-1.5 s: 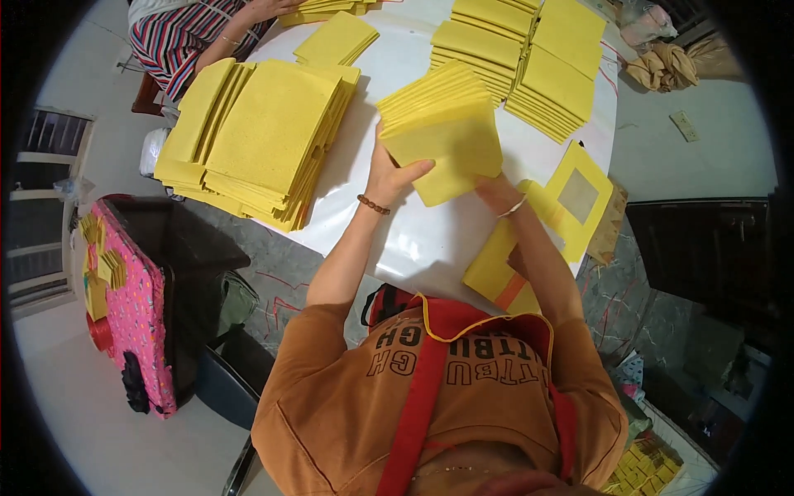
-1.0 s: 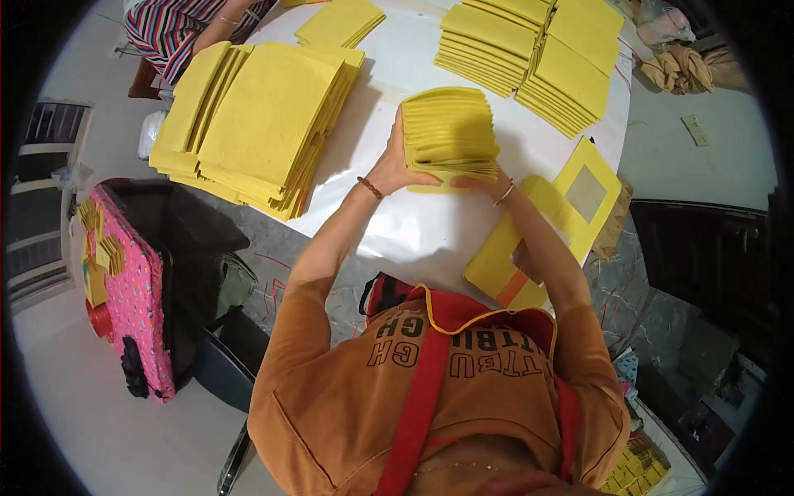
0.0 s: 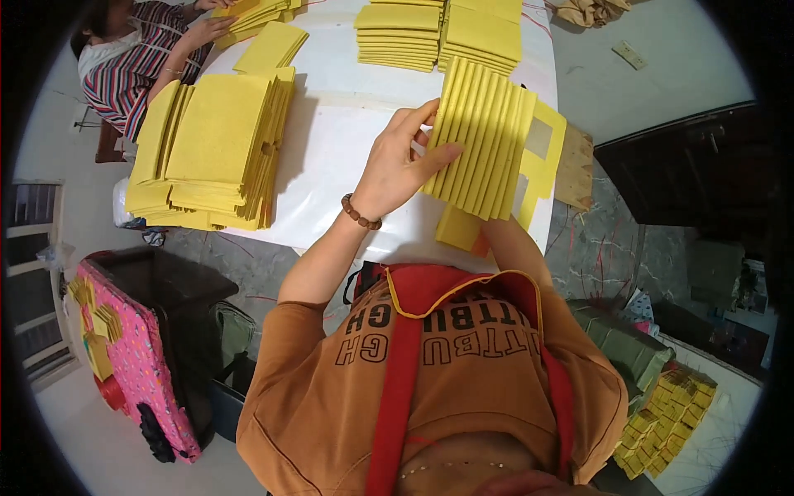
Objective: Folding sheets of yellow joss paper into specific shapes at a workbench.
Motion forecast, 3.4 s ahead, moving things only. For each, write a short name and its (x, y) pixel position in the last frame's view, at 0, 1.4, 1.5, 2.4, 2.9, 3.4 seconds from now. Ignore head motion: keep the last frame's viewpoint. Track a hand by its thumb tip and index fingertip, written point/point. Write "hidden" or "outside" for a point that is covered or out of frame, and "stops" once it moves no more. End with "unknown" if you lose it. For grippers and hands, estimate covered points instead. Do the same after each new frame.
bundle of folded yellow joss paper: (479, 139) (458, 154) (448, 151) (425, 142) (409, 144) (388, 120)
folded yellow joss paper packet: hidden hidden hidden hidden (436, 148) (399, 114)
left hand: (455, 152)/(442, 102) (421, 166)/(411, 113) (412, 162)/(424, 128) (443, 169)/(408, 135) (408, 156)/(369, 117) (381, 115)/(360, 113)

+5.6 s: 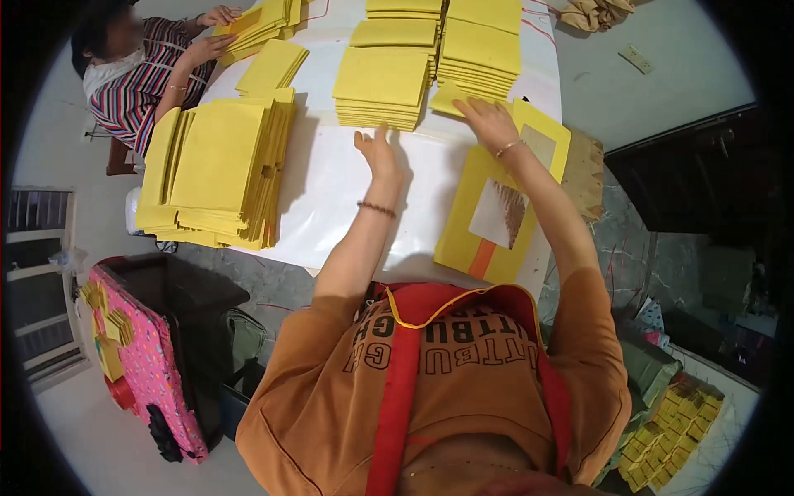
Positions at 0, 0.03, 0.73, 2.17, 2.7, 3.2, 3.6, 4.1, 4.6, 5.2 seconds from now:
yellow joss paper with silver foil: (493, 213) (493, 213) (493, 213) (501, 214) (502, 213) (503, 213) (503, 211) (494, 240) (495, 225) (493, 224)
left hand: (387, 124)/(370, 127) (394, 133)/(375, 134) (474, 215)/(462, 182) (474, 253)/(474, 248) (473, 243)/(468, 242) (475, 247)/(485, 223) (469, 221)/(472, 214) (448, 247)/(461, 242) (458, 210)/(451, 214) (463, 208)/(456, 201)
right hand: (482, 120)/(459, 102) (480, 121)/(455, 104) (480, 133)/(471, 115) (526, 246)/(508, 244) (530, 246)/(509, 239) (509, 246)/(511, 229) (515, 241)/(515, 227) (509, 276)/(508, 263) (516, 242)/(529, 230) (512, 239)/(518, 231)

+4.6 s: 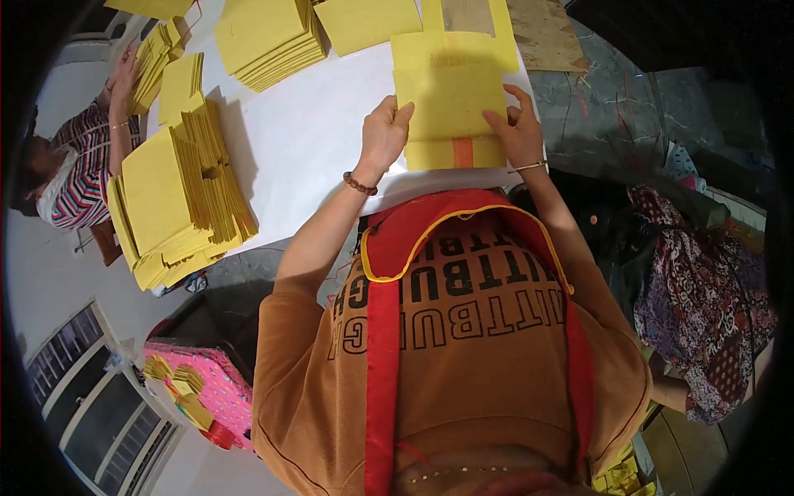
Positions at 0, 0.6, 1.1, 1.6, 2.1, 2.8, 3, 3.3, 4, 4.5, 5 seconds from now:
yellow joss paper with silver foil: (454, 103) (453, 103) (457, 102) (447, 101) (388, 9) (370, 18) stops
left hand: (409, 107)/(405, 114) (412, 102)/(403, 99) (453, 129)/(464, 103) (451, 140)/(463, 102) (370, 36)/(385, 4) (390, 41)/(383, 17) (387, 33)/(383, 15) (410, 66)/(414, 53) (442, 154)/(440, 147) (438, 136)/(440, 128) (440, 172)/(454, 147)
right hand: (489, 112)/(499, 94) (485, 111)/(489, 100) (478, 118)/(486, 101) (473, 121)/(484, 87) (493, 125)/(494, 102) (487, 130)/(483, 117) (486, 129)/(481, 116) (485, 129)/(482, 117) (492, 117)/(483, 112) (488, 133)/(482, 115) (488, 131)/(482, 113)

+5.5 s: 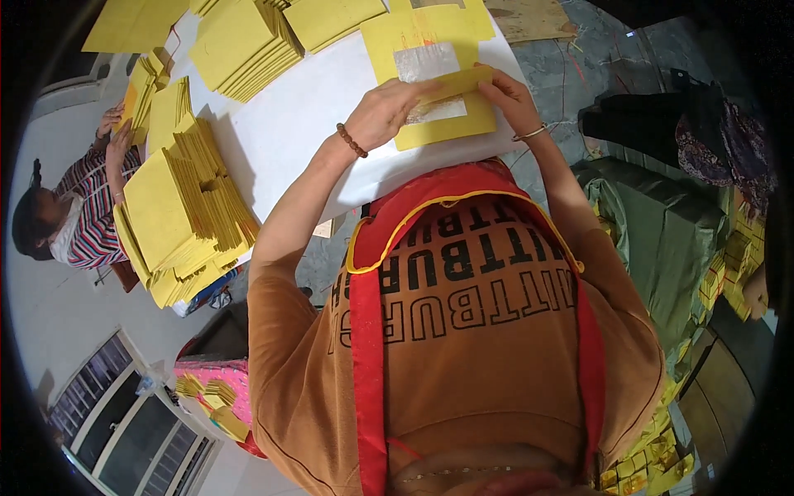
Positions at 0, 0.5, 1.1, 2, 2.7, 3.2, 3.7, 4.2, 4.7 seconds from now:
yellow joss paper with silver foil: (429, 67) (429, 71) (432, 81) (437, 83) (430, 70) (380, 29) (435, 66) (428, 75) (434, 73)
left hand: (419, 103)/(432, 89) (411, 96)/(414, 101) (411, 103)/(415, 109) (417, 107)/(416, 102) (414, 113)/(428, 82) (357, 90)/(378, 50) (416, 118)/(440, 86) (444, 142)/(453, 100) (426, 112)/(433, 93)
right hand: (478, 88)/(471, 74) (477, 93)/(473, 72) (480, 100)/(474, 73) (485, 80)/(494, 55) (487, 96)/(482, 83) (487, 102)/(482, 85) (485, 102)/(482, 87) (480, 94)/(476, 76) (485, 85)/(479, 71)

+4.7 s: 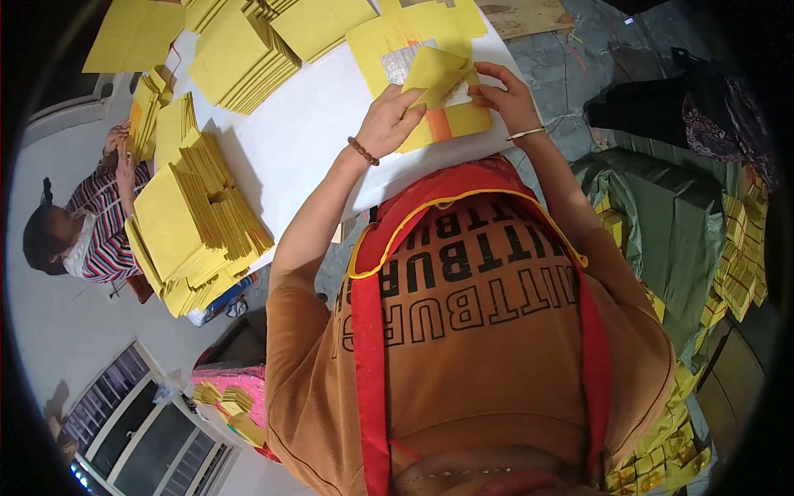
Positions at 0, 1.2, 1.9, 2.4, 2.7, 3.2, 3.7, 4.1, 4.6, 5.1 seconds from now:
yellow joss paper with silver foil: (428, 74) (417, 63) (422, 61) (437, 46) (428, 60) (435, 59) (448, 61) (441, 96) (432, 77) (427, 81)
left hand: (423, 113)/(429, 94) (410, 140)/(370, 68) (405, 110)/(405, 78) (383, 76)/(305, 27) (371, 70)/(335, 30) (367, 57)/(349, 34) (419, 104)/(434, 76) (409, 129)/(421, 113) (397, 101)/(396, 104) (394, 92)/(394, 94)
right hand: (480, 82)/(474, 68) (463, 80)/(460, 72) (488, 61)/(486, 48) (504, 73)/(501, 46) (486, 82)/(497, 37) (486, 69)/(486, 43) (492, 66)/(487, 58) (489, 123)/(497, 83) (467, 86)/(466, 78) (463, 77)/(467, 58)

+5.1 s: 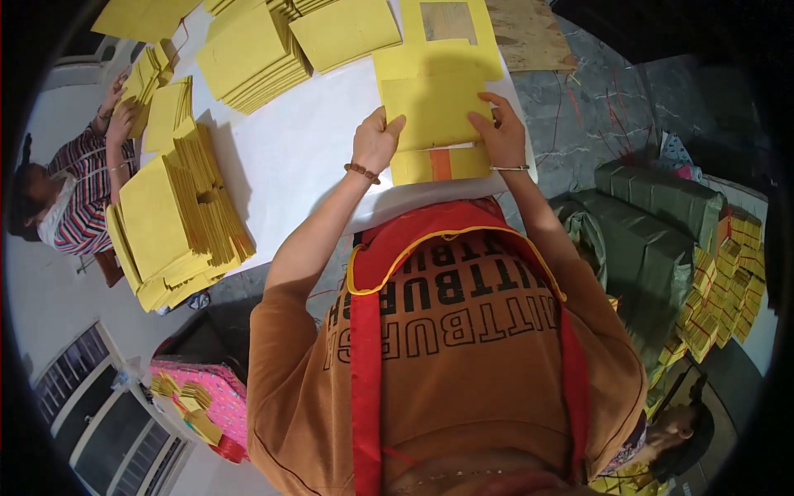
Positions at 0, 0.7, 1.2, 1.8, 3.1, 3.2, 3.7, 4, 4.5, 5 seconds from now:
yellow joss paper with silver foil: (434, 114) (461, 100) (450, 95) (442, 107) (411, 44) (356, 22) (351, 31) (349, 31) (348, 27) (346, 36)
left hand: (401, 120)/(399, 121) (429, 116)/(434, 87) (436, 128)/(444, 96) (415, 115)/(416, 85) (374, 73)/(387, 40) (341, 51)/(350, 23) (348, 52)/(356, 31) (351, 65)/(362, 31) (353, 61)/(360, 23) (426, 179)/(436, 147)
right hand: (470, 117)/(478, 98) (459, 114)/(471, 99) (448, 119)/(459, 102) (415, 136)/(424, 105) (508, 105)/(500, 93) (503, 113)/(497, 101) (491, 117)/(487, 105) (489, 121)/(486, 109) (476, 130)/(478, 110) (474, 127)/(469, 113)

